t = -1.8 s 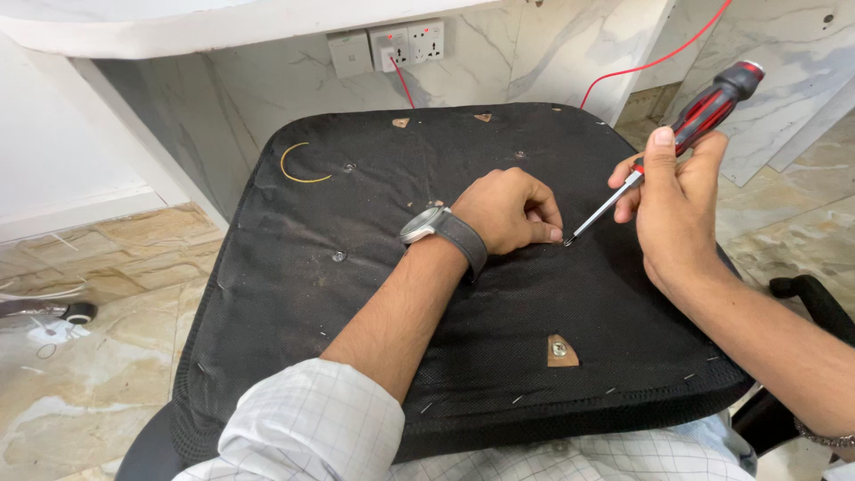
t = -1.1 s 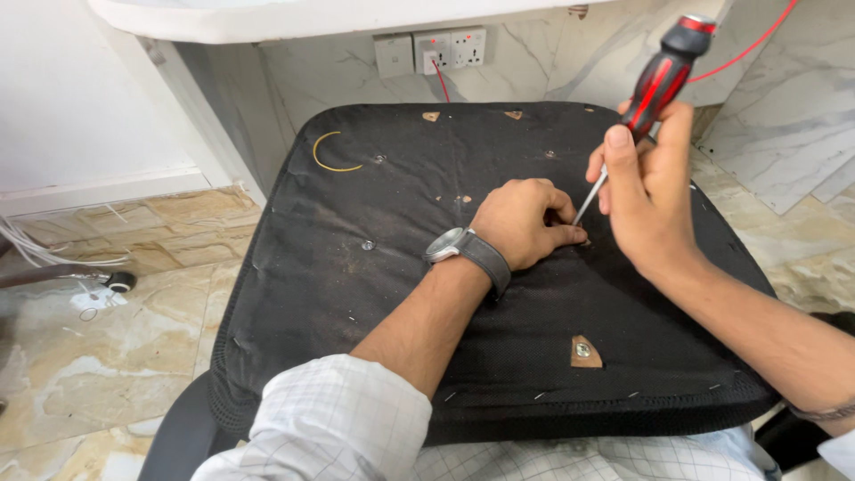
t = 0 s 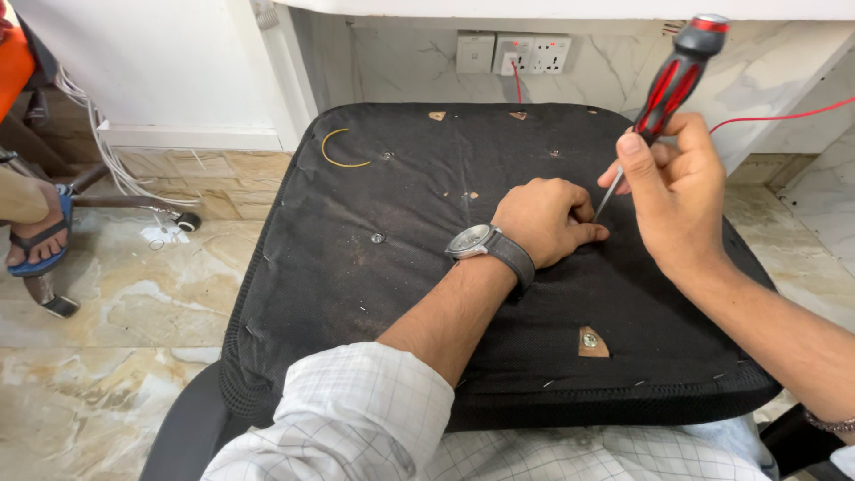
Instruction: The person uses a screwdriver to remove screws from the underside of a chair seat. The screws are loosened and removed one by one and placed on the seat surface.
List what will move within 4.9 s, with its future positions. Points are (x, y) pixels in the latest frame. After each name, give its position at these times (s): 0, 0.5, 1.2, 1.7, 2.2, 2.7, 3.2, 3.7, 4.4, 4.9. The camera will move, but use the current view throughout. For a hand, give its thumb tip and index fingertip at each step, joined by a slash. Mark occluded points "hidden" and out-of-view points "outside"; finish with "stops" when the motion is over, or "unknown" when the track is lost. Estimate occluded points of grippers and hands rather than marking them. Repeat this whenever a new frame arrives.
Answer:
red and black screwdriver: (655, 114) (654, 125) (654, 124) (656, 128) (658, 125) (646, 130) (640, 131) (636, 147) (642, 138) (643, 141)
right hand: (629, 139)/(639, 138) (619, 144)/(641, 139) (634, 141)/(642, 140) (639, 141)/(646, 146) (640, 142)/(649, 144) (622, 143)/(647, 148) (620, 140)/(636, 143) (605, 185)/(612, 189) (609, 192)/(598, 183) (609, 192)/(600, 186)

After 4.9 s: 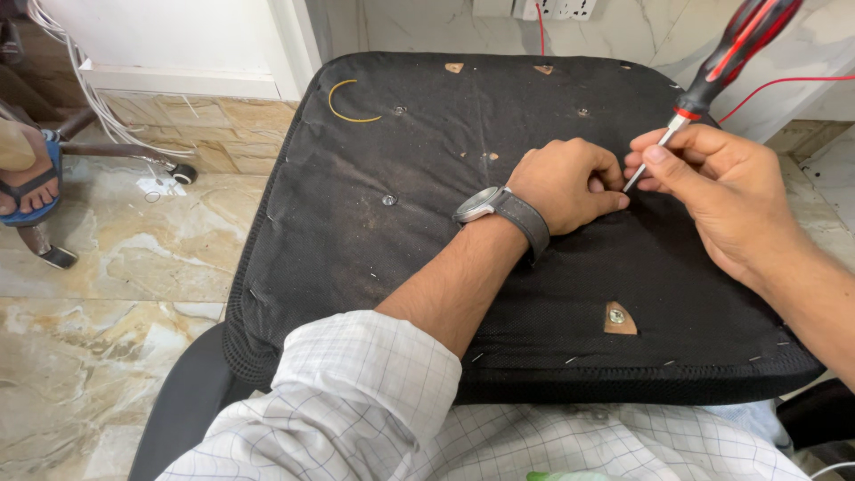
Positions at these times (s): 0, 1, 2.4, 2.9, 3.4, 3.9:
red and black screwdriver: (701, 92) (696, 92) (718, 50) outside outside outside
left hand: (627, 206)/(613, 196) (632, 205)/(610, 199) (690, 104)/(682, 132) outside outside/(853, 8) outside/(842, 22)
right hand: (654, 152)/(642, 145) (656, 154)/(637, 157) (698, 134)/(701, 120) outside outside outside

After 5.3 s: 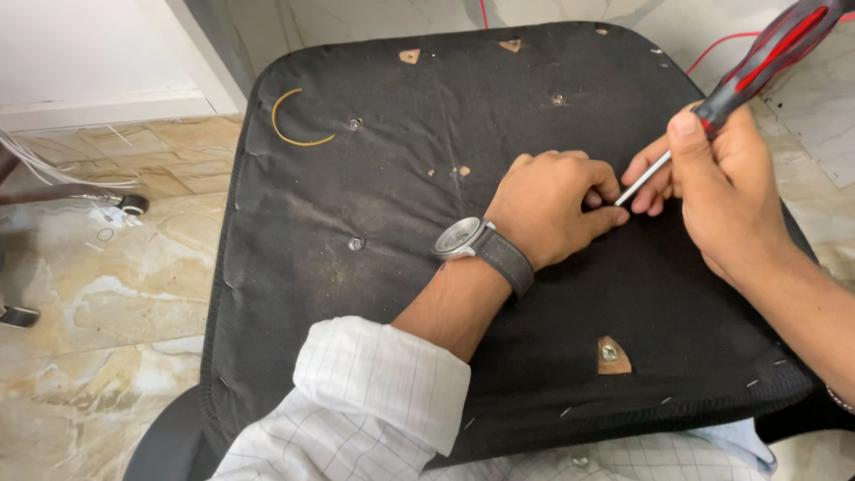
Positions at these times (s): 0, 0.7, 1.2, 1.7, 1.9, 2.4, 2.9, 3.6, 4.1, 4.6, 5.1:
red and black screwdriver: (721, 102) (712, 115) (665, 87) (640, 87) (650, 85) (665, 78) (723, 99) (707, 77) (690, 97) (679, 99) (681, 101)
left hand: (624, 219)/(610, 206) (631, 207)/(607, 197) (626, 201)/(597, 185) (617, 190)/(594, 188) (622, 197)/(596, 183) (619, 194)/(590, 186) (614, 198)/(595, 186) (603, 202)/(597, 189) (617, 197)/(594, 192) (610, 196)/(600, 178) (610, 192)/(595, 186)
right hand: (688, 115)/(679, 129) (649, 158)/(653, 157) (627, 146)/(630, 154) (612, 156)/(610, 156) (621, 152)/(611, 156) (632, 139)/(618, 141) (653, 126)/(637, 142) (680, 98)/(664, 142) (649, 128)/(636, 147) (637, 133)/(624, 144) (636, 131)/(627, 146)

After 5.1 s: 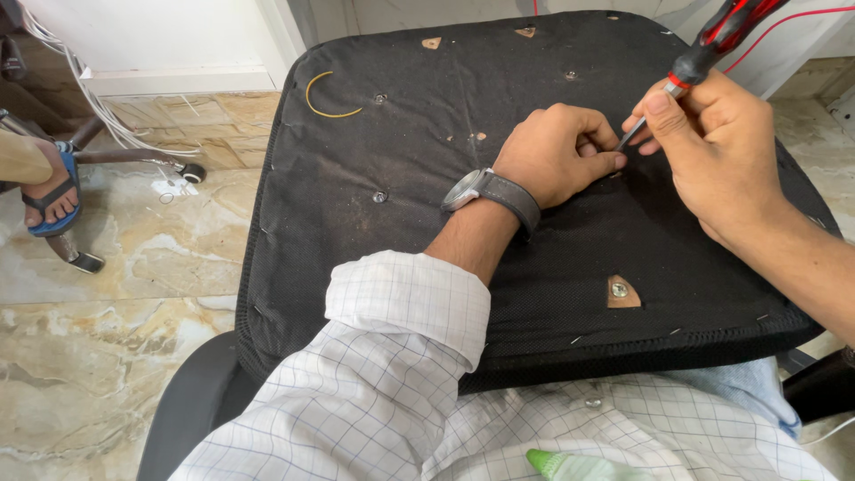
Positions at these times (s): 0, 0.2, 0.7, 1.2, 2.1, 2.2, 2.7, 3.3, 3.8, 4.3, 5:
red and black screwdriver: (696, 63) (697, 61) (708, 52) (711, 52) (697, 57) (692, 59) (690, 56) (680, 56) (686, 54) (685, 42) (703, 49)
right hand: (651, 94)/(642, 112) (653, 94)/(645, 114) (662, 85)/(654, 105) (662, 84)/(654, 105) (647, 93)/(645, 103) (639, 99)/(638, 106) (645, 101)/(658, 108) (640, 116)/(639, 109) (634, 122)/(631, 116) (651, 111)/(643, 112) (650, 100)/(651, 104)

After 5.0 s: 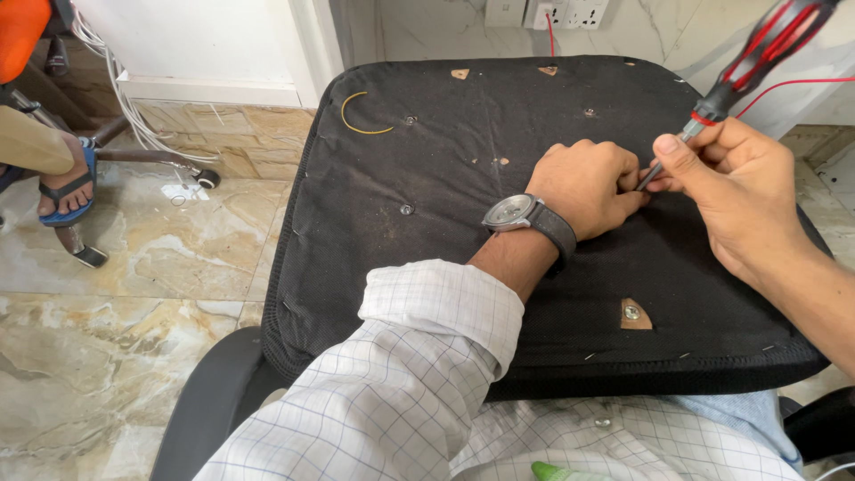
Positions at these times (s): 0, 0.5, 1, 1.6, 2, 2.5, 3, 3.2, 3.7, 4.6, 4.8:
red and black screwdriver: (717, 100) (703, 95) (702, 102) (710, 101) (714, 97) (710, 93) (693, 92) stops
left hand: (644, 201)/(619, 204) (657, 189)/(635, 191) (660, 187)/(635, 188) (661, 195)/(629, 187) (655, 198)/(628, 188) (655, 196)/(623, 190) (652, 195)/(620, 185) (655, 196)/(622, 185) (652, 198)/(620, 191) stops
right hand: (667, 143)/(667, 146) (674, 142)/(650, 141) (672, 144)/(653, 151) (671, 145)/(653, 152) (670, 145)/(663, 150) (671, 142)/(660, 146) (661, 150)/(659, 144) (654, 153)/(655, 152) (657, 150)/(646, 146) stops

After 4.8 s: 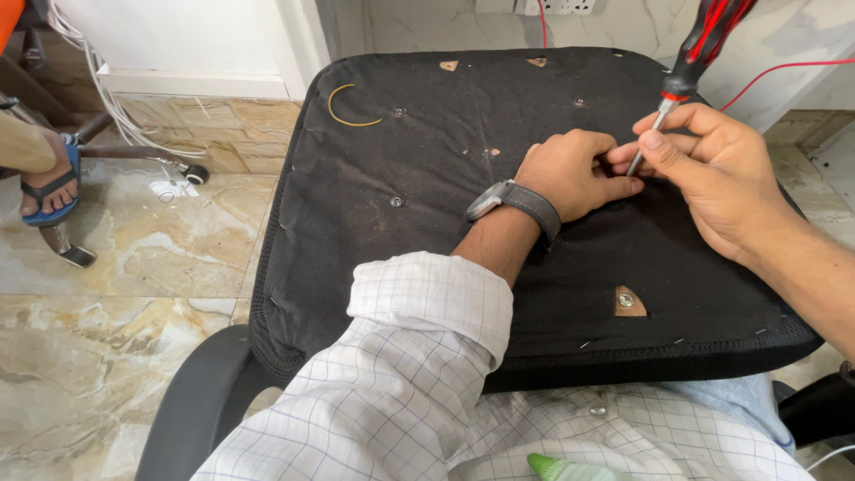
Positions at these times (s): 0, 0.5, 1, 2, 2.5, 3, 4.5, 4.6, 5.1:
red and black screwdriver: (684, 77) (684, 77) (691, 76) (695, 76) (702, 76) (704, 66) (699, 81) stops

